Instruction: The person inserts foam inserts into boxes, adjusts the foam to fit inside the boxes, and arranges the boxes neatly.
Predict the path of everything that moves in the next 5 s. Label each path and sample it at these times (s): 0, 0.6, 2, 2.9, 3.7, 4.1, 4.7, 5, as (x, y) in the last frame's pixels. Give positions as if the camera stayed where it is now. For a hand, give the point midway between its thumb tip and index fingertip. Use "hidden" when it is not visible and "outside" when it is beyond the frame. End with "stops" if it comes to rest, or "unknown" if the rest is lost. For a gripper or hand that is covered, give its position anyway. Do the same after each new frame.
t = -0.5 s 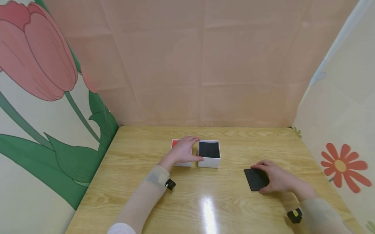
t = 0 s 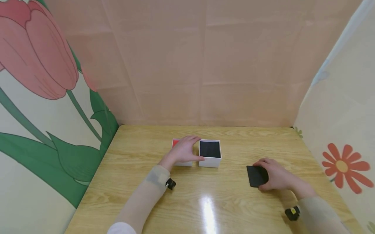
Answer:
black square foam insert: (258, 176) (256, 171) (230, 153) (213, 146) stops
right hand: (262, 177) (259, 172) (236, 154) (219, 147) (213, 147) (214, 148) (218, 145) (226, 146)

